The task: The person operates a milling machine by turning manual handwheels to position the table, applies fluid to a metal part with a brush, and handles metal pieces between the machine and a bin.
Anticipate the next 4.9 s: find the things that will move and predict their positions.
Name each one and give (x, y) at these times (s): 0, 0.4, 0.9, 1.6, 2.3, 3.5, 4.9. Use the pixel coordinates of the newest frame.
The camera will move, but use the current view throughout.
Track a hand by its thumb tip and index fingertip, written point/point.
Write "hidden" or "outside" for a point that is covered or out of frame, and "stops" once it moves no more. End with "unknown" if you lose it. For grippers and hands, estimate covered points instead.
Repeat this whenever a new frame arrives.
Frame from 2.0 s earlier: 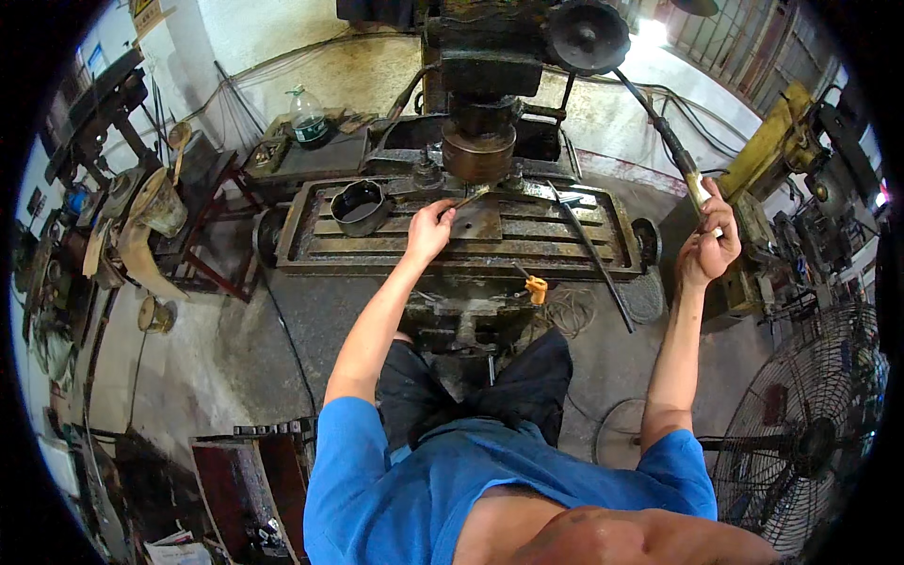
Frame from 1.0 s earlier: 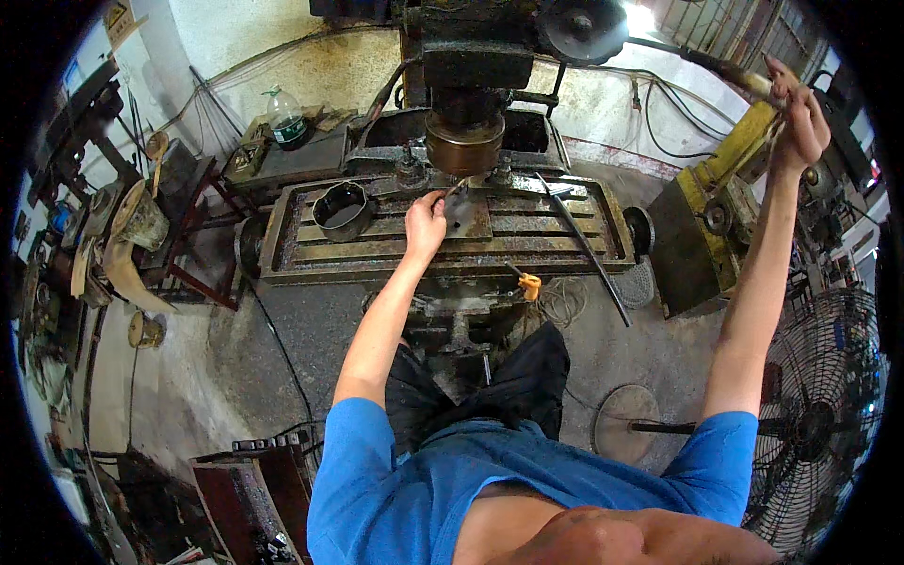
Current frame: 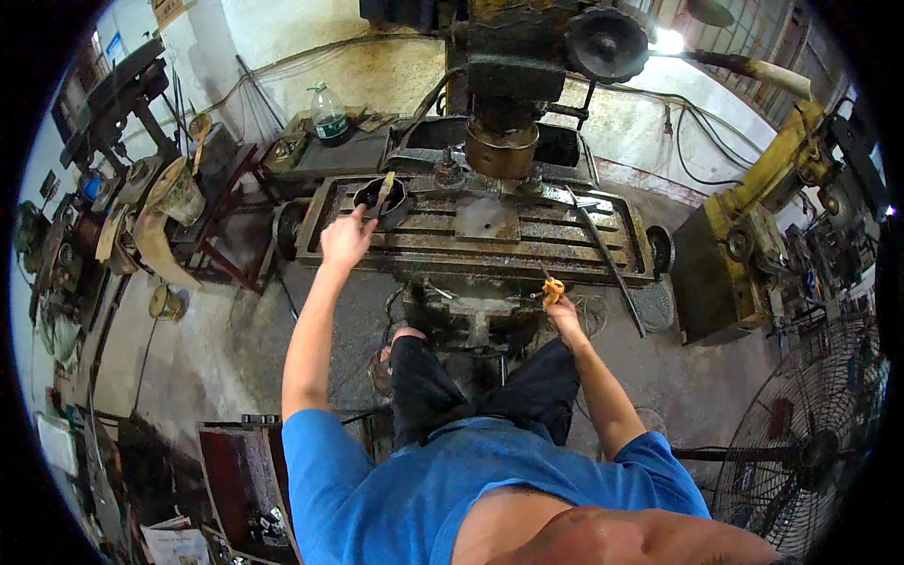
orange air blow gun: (552, 288) (584, 274) (507, 217) (544, 261) (542, 277) (489, 302) (551, 286)
small dark metal part: hidden hidden hidden (263, 511) (256, 504) (401, 263) (490, 199)
left hand: (372, 223)/(362, 209) (248, 333)/(243, 318) (208, 477)/(201, 469) (272, 511)/(261, 514) (251, 505)/(252, 503) (393, 247)/(395, 246) (489, 207)/(487, 198)
right hand: (546, 308)/(545, 301) (569, 303)/(570, 267) (518, 238)/(526, 232) (571, 284)/(574, 278) (566, 300)/(567, 293) (521, 332)/(524, 321) (576, 313)/(573, 302)

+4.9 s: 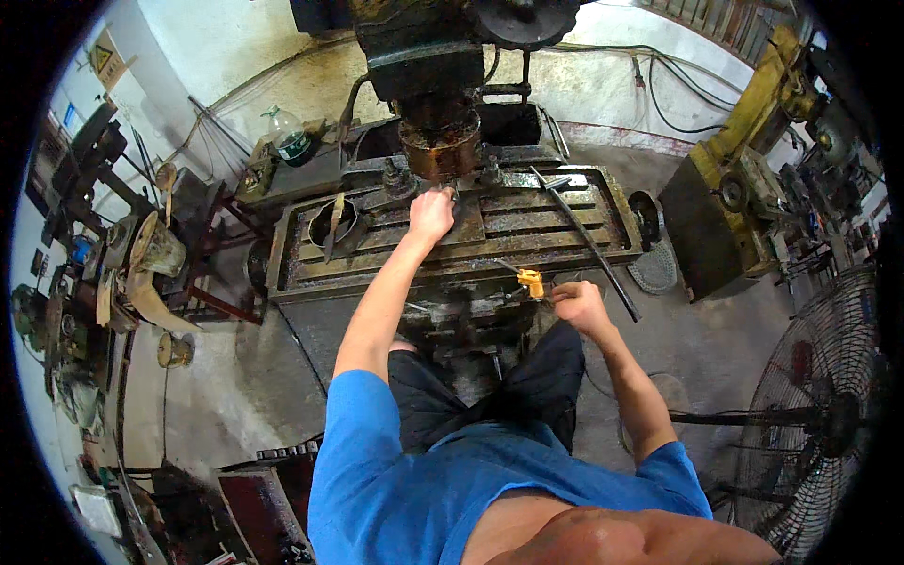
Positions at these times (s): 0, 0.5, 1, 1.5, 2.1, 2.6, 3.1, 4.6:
long feed lever with pale grip: hidden outside (671, 102) (662, 102) (650, 114) (645, 119) (672, 103) hidden
left hand: (451, 205)/(448, 197) (452, 198)/(436, 195) (448, 197)/(431, 200) (445, 199)/(430, 193) (338, 278)/(336, 267) (271, 325)/(271, 320) (217, 461)/(213, 458) (177, 470)/(166, 461)

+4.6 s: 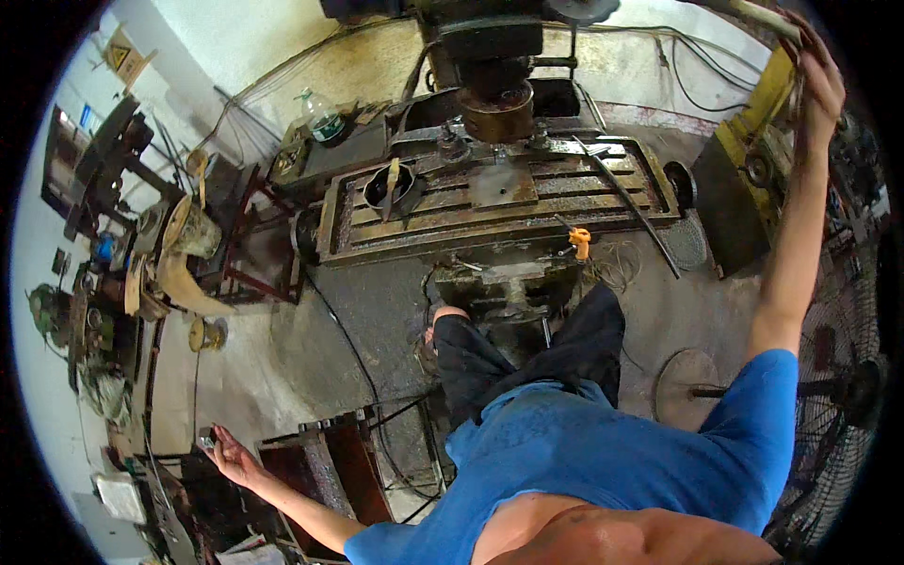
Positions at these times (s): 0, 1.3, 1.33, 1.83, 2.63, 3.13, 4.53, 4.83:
long feed lever with pale grip: hidden hidden hidden hidden outside outside (693, 71) (693, 67)
orange air blow gun: (579, 240) (525, 172) (524, 170) (529, 237) (586, 232) (580, 242) stops
small dark metal part: (208, 439) (282, 350) (282, 350) (377, 285) (496, 179) (505, 159) (488, 157) hidden
left hand: (215, 444)/(204, 435) (268, 344)/(271, 345) (268, 346)/(271, 347) (368, 276)/(368, 275) (495, 186)/(490, 175) (504, 170)/(497, 162) (494, 165)/(477, 160) (406, 188)/(385, 172)

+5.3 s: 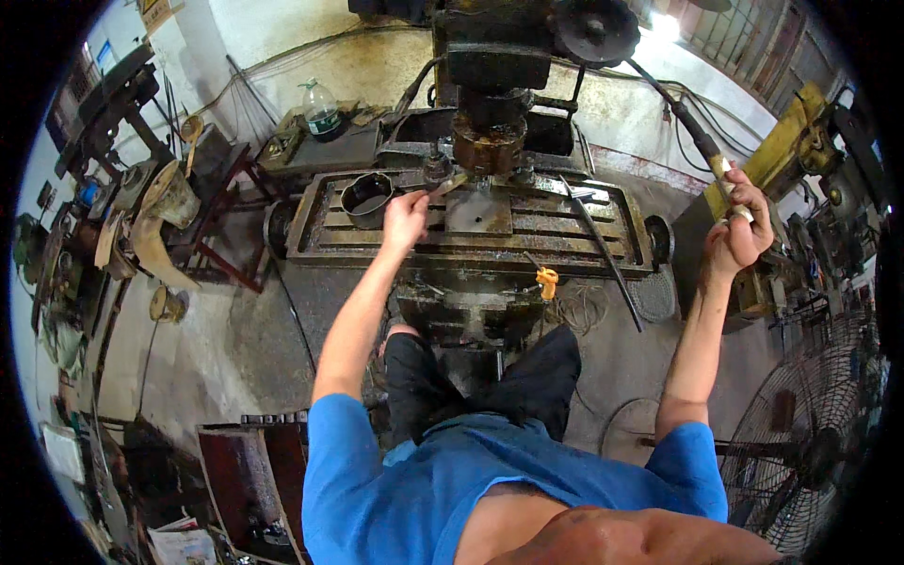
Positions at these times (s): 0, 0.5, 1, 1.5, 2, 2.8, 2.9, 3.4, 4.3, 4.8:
wooden-handled oil brush: (441, 189) (461, 186) (433, 193) (376, 187) (372, 195) stops
long feed lever with pale grip: (692, 129) (690, 136) (679, 139) (676, 140) (674, 134) (683, 103) (703, 104) (715, 92) (761, 88) (761, 88)
orange air blow gun: (545, 280) (545, 280) (545, 280) (545, 280) (545, 280) (545, 280) (545, 280) (545, 280) (555, 277) (521, 244)
small dark metal part: hidden hidden hidden hidden hidden hidden hidden hidden (196, 419) (219, 374)
left hand: (426, 198)/(429, 194) (455, 189)/(453, 185) (411, 203)/(410, 194) (375, 218)/(369, 196) (218, 399)/(206, 391) (257, 508)/(255, 508) (258, 505)/(254, 505) (261, 510)/(247, 504) (190, 428)/(191, 422) (210, 367)/(217, 363)
right hand: (742, 218)/(740, 190) (733, 228)/(729, 205) (716, 239)/(714, 218) (710, 241)/(704, 224) (737, 213)/(734, 201) (769, 173)/(772, 155) (773, 168)/(776, 149) (795, 138)/(784, 117) (541, 295)/(543, 297) (542, 271)/(551, 264)

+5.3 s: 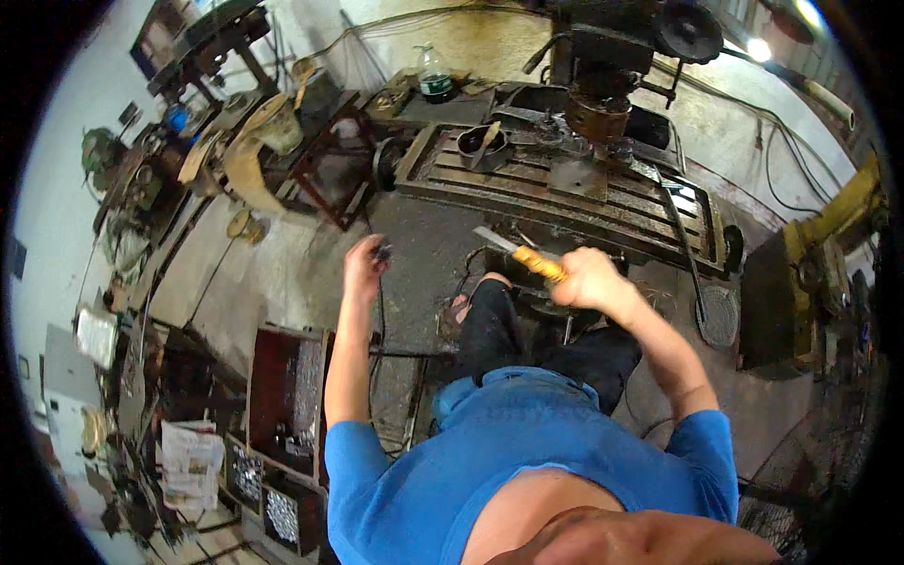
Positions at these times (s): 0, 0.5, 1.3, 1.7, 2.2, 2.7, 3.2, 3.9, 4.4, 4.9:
long feed lever with pale grip: (805, 85) (805, 85) (805, 85) (805, 85) (805, 85) (805, 85) (755, 89) (756, 107) (754, 112) (759, 114)
orange air blow gun: (535, 263) (490, 276) (616, 194) (677, 211) (625, 255) stops
small dark metal part: (381, 253) (405, 244) (544, 171) (573, 172) (575, 173) (572, 157) (568, 155) (569, 152) hidden hidden
left hand: (370, 241)/(377, 238) (413, 248)/(400, 225) (532, 193)/(547, 181) (561, 173)/(574, 164) (573, 178)/(571, 167) (571, 162)/(563, 154) (572, 164)/(560, 159) (571, 161)/(562, 150) (473, 171)/(464, 142) (456, 152)/(457, 150)
right hand: (565, 289)/(572, 279) (523, 304)/(524, 290) (622, 222)/(629, 218) (667, 237)/(655, 214) (630, 279)/(632, 269) (739, 222)/(738, 190) (827, 191)/(813, 155) (800, 201)/(797, 178) (794, 214)/(796, 188) (795, 213)/(796, 186)

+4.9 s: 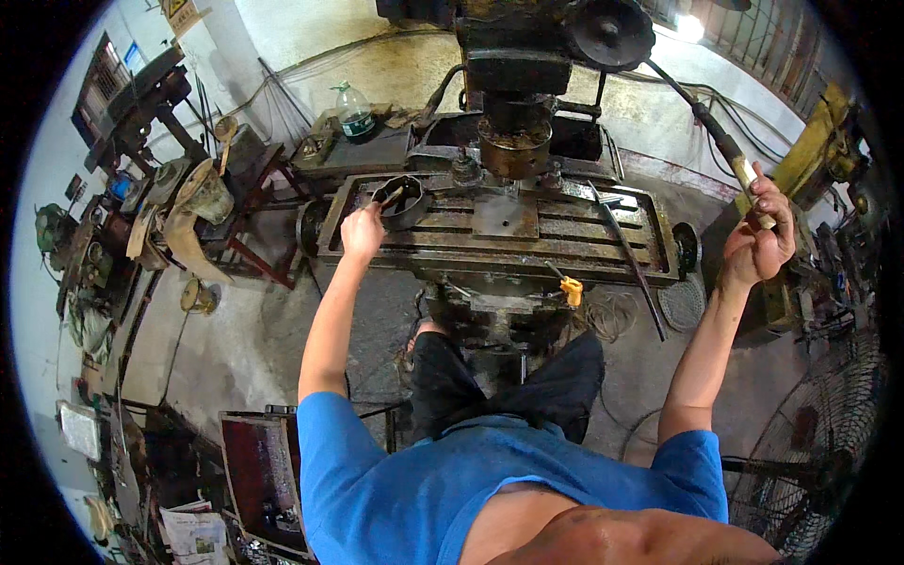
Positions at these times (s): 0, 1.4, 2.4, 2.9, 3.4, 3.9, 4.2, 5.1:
wooden-handled oil brush: (388, 199) (446, 196) (416, 199) (399, 197) (393, 204) stops
long feed lever with pale grip: (713, 130) (712, 131) (702, 146) (695, 145) (720, 140) (749, 120) (737, 120) (798, 131)
left hand: (377, 211)/(378, 208) (426, 205)/(429, 204) (404, 213)/(403, 207) (399, 227)/(391, 205) (226, 394)/(228, 386) (268, 502)/(263, 502) (276, 506)/(271, 505) (274, 502)/(270, 503)
right hand: (760, 232)/(761, 201) (756, 228)/(759, 204) (738, 247)/(736, 228) (725, 252)/(722, 236) (765, 228)/(760, 208) (791, 187)/(790, 170) (775, 169)/(779, 155) (626, 298)/(622, 284)

